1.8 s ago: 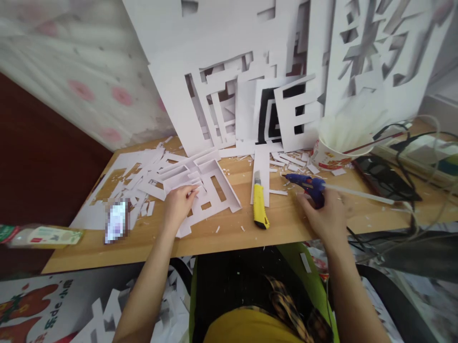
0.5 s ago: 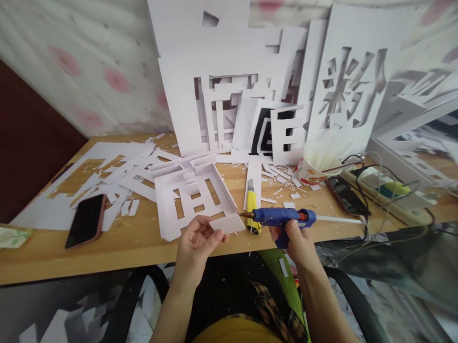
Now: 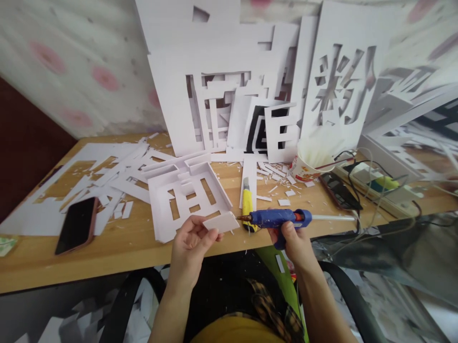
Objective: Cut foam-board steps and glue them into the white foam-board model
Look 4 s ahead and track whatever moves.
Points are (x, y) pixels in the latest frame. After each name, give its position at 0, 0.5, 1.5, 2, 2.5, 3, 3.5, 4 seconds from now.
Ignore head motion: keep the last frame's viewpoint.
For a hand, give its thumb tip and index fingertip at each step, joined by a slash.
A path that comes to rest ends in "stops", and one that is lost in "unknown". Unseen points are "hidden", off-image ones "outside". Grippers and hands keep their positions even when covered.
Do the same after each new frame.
blue hot glue gun: (281, 220) (280, 220) (301, 198) (299, 194) (282, 203) (286, 200) (286, 185) (287, 186)
small white foam-board rectangle: (221, 223) (219, 219) (208, 215) (199, 209) (206, 210) (205, 212) (204, 213) (211, 216)
left hand: (219, 228)/(209, 223) (217, 224)/(207, 219) (206, 220)/(198, 216) (197, 214)/(187, 216) (205, 215)/(194, 214) (205, 220)/(194, 218) (203, 221)/(192, 220) (209, 222)/(197, 221)
right hand: (281, 221)/(271, 233) (280, 222)/(269, 224) (293, 196)/(289, 207) (300, 202)/(318, 201) (294, 213)/(290, 202) (291, 210)/(289, 203) (293, 198)/(294, 194) (230, 226)/(234, 199)

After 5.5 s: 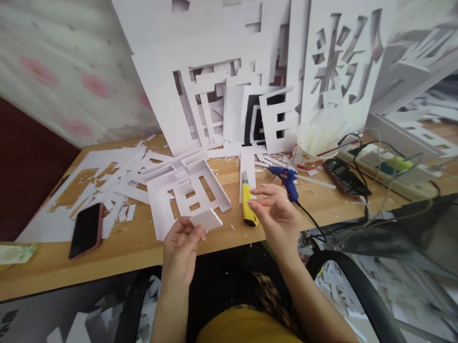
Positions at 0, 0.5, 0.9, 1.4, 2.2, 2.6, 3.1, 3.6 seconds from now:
small white foam-board rectangle: (206, 221) (173, 201) (186, 190) (189, 191) (191, 191) (191, 192) (190, 191) (185, 190)
left hand: (201, 226)/(194, 224) (167, 205)/(157, 203) (186, 189)/(187, 188) (186, 191)/(188, 188) (188, 190)/(190, 188) (188, 191)/(190, 189) (189, 190)/(191, 189) (163, 191)/(166, 191)
right hand: (250, 201)/(253, 208) (253, 202)/(246, 188) (236, 212)/(225, 199) (237, 212)/(226, 199) (237, 213)/(226, 199) (238, 213)/(226, 200) (237, 213)/(226, 200) (233, 200)/(228, 194)

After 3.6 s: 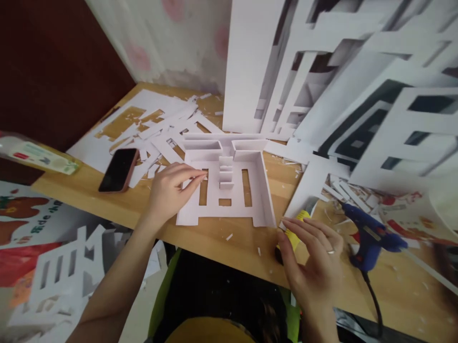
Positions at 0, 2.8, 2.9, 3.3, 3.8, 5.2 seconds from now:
small white foam-board rectangle: (226, 186) (218, 174) (218, 173) (218, 177) (226, 186) (229, 185)
right hand: (282, 231)/(282, 223) (236, 182)/(228, 179) (237, 186)/(230, 177) (271, 209)/(264, 205) (290, 245)/(299, 233) (290, 243)/(295, 233)

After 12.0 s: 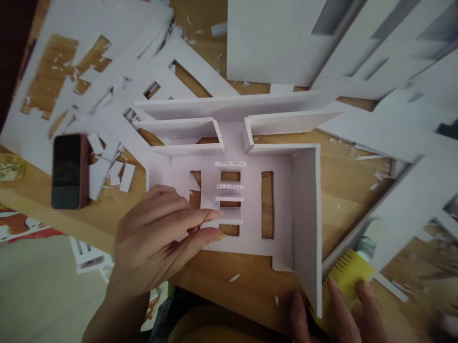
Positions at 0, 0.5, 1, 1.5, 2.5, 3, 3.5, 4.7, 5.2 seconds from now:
yellow utility knife: (348, 277) (348, 277) (348, 277) (348, 277) (348, 277) (348, 277) (348, 277) (348, 277) (338, 273)
small white foam-board rectangle: (230, 215) (227, 209) (226, 207) (227, 213) (225, 228) (228, 218) stops
left hand: (221, 225)/(226, 212) (220, 225)/(226, 223) (219, 226)/(226, 218) (215, 228)/(222, 229) (205, 243)/(215, 241) (211, 221)/(214, 216) (219, 218)/(224, 193) (187, 229)/(179, 232) unknown
right hand: (296, 288)/(336, 293) (298, 297)/(327, 286) (300, 302)/(327, 288) (300, 300)/(326, 285) (314, 330)/outside (308, 307)/(369, 337) unknown

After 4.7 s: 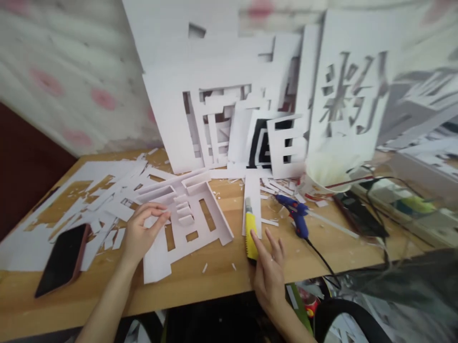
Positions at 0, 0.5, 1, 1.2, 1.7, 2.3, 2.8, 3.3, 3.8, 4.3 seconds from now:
yellow utility knife: (250, 231) (249, 228) (267, 239) (291, 258) (325, 281) (273, 284) (265, 274) stops
long white foam-board strip: (253, 198) (253, 198) (252, 202) (252, 202) (258, 213) (255, 246) (256, 240) stops
left hand: (166, 212)/(163, 222) (206, 240)/(216, 226) (244, 244)/(246, 243) (263, 238)/(251, 238) (253, 251)/(246, 249) (220, 272)/(223, 265) (223, 265)/(227, 262) stops
right hand: (263, 257)/(254, 235) (252, 239)/(263, 221) (271, 253)/(271, 248) (301, 282)/(290, 269) (342, 317)/(310, 283) (273, 309)/(266, 270) (270, 298)/(259, 265) (273, 299)/(258, 265) (270, 297)/(258, 263) (269, 298)/(258, 263)

